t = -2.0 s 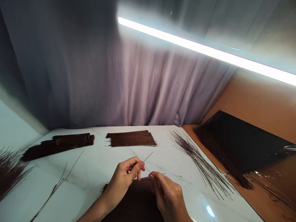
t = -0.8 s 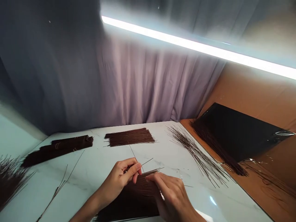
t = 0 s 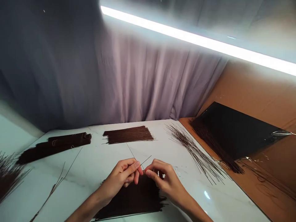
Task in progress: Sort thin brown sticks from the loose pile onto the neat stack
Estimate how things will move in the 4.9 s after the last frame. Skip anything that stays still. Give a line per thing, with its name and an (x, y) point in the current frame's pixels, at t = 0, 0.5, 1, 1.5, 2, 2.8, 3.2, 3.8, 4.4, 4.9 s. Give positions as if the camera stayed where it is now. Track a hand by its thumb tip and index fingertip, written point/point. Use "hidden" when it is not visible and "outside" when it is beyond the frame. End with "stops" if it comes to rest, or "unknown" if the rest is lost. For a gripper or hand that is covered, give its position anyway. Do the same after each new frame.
thin brown stick: (136, 160) (138, 163) (134, 161) (130, 154) (130, 159) (141, 171) (142, 168) (141, 166) (134, 162) (136, 161)
thin brown stick: (144, 162) (146, 165) (143, 162) (141, 163) (141, 172) (144, 172) (145, 170) (157, 167) (134, 151) (132, 149)
left hand: (142, 161)/(143, 175) (144, 165)/(139, 182) (144, 166)/(141, 172) (138, 155)/(136, 160) (136, 166)/(134, 170) (141, 172)/(139, 178) (140, 170)/(137, 175) (142, 171)/(138, 176) (131, 152)/(132, 159) (130, 149)/(131, 161)
right hand: (146, 172)/(145, 179) (151, 172)/(146, 175) (148, 173)/(145, 174) (158, 163)/(157, 166) (160, 163)/(158, 169) (159, 166)/(151, 168) (160, 165)/(153, 167) (177, 151)/(170, 146) (135, 182)/(132, 186) (143, 173)/(135, 176)

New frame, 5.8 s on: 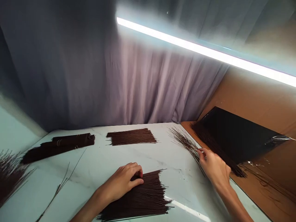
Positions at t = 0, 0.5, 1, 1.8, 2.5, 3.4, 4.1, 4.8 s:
thin brown stick: hidden hidden hidden (130, 143) (130, 165) (135, 160) (147, 160) (143, 153)
thin brown stick: hidden hidden hidden hidden hidden (146, 165) (147, 166) (171, 150)
left hand: (142, 178)/(141, 181) (133, 148)/(133, 149) unknown
right hand: (199, 150)/(197, 152) (146, 186)/(146, 182) (144, 184)/(144, 182) (141, 186)/(146, 188) (146, 183)/(143, 187) (155, 171)/(153, 174) (153, 172)/(151, 175) (171, 160)/(168, 157)

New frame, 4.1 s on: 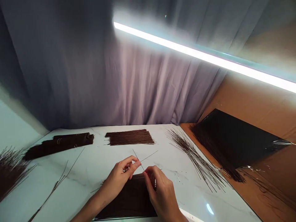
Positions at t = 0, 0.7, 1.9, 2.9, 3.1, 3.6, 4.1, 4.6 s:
thin brown stick: (142, 160) (136, 154) (138, 153) (140, 155) (140, 155) (140, 155) (140, 156) (148, 173)
thin brown stick: (142, 167) (166, 152) (139, 158) (139, 159) (139, 159) (139, 159) (139, 160) (149, 176)
left hand: (140, 161)/(140, 169) (137, 155)/(138, 170) (138, 153)/(135, 161) (139, 154)/(137, 163) (139, 154)/(137, 163) (139, 155)/(137, 164) (139, 156)/(137, 164) (150, 189)/(144, 199)
right hand: (147, 173)/(146, 175) (166, 162)/(163, 158) (147, 176)/(144, 177) (147, 177)/(145, 180) (147, 177)/(145, 179) (148, 177)/(144, 179) (146, 176)/(144, 180) (159, 172)/(154, 178)

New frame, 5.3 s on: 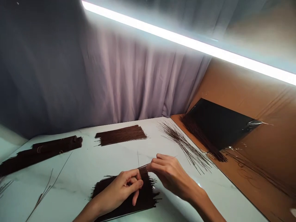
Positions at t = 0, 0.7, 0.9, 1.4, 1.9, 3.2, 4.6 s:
thin brown stick: (143, 167) (141, 168) (141, 166) (141, 165) (142, 166) (142, 166) (129, 150)
thin brown stick: (139, 168) (135, 165) (131, 159) (129, 162) (128, 162) (136, 169) (127, 165)
left hand: (146, 177)/(140, 187) (142, 170)/(138, 183) (137, 163)/(135, 175) (138, 166)/(139, 173) (139, 167)/(137, 174) (140, 176)/(137, 182) (126, 153)/(126, 159)
right hand: (151, 168)/(148, 176) (148, 166)/(145, 173) (144, 179)/(145, 184) (144, 177)/(146, 182) (153, 173)/(153, 172) (155, 164)/(150, 169) (129, 187)/(131, 194)

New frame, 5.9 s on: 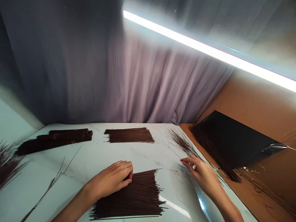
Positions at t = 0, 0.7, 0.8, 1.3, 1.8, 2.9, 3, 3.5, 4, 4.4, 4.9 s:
thin brown stick: (170, 146) (161, 145) (161, 145) (154, 152) (150, 154) (136, 156) (136, 155) (135, 153) (183, 142) (187, 145) hidden
thin brown stick: (178, 157) (173, 156) (173, 155) (165, 158) (161, 161) (143, 166) (143, 166) (142, 165) (190, 149) (194, 153) hidden
thin brown stick: hidden hidden hidden (132, 169) (133, 166) (133, 158) (134, 156) (128, 150) (132, 152) (132, 164) (132, 168)
left hand: (133, 179)/(131, 182) (131, 175)/(130, 182) (131, 174)/(129, 181) (127, 168)/(124, 174) (133, 171)/(128, 174) (135, 167)/(133, 162) (134, 161)/(132, 162) (127, 145)/(132, 155) (130, 153)/(132, 155) (132, 163)/(130, 169) (131, 167)/(129, 175)
right hand: (184, 161)/(181, 163) (181, 161)/(178, 163) (182, 161)/(179, 163) (175, 162)/(172, 164) (171, 165)/(168, 168) (156, 173)/(152, 177) (155, 174)/(151, 178) (154, 173)/(149, 177) (194, 154)/(192, 154) (201, 157)/(199, 157) (152, 145)/(150, 144)

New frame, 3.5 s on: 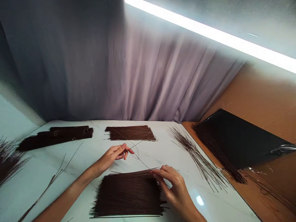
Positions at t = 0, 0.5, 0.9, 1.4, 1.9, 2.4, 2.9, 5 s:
thin brown stick: (136, 151) (186, 141) (190, 144) hidden hidden hidden hidden hidden
thin brown stick: (143, 163) (193, 148) (198, 152) hidden hidden hidden hidden hidden
thin brown stick: (129, 149) (133, 150) (132, 162) (133, 166) (130, 165) (128, 154) (133, 152) (135, 149)
thin brown stick: hidden hidden hidden hidden hidden (145, 141) (141, 156) (140, 156)
left hand: (128, 143)/(133, 154) (131, 152)/(132, 153) (133, 161)/(131, 168) (131, 166)/(129, 174) (129, 165)/(128, 171) (128, 154)/(131, 159) (134, 151)/(134, 159) (136, 148)/(133, 157)
right hand: (155, 173)/(150, 176) (197, 153)/(196, 154) (204, 156)/(202, 156) (153, 144)/(151, 142) unknown

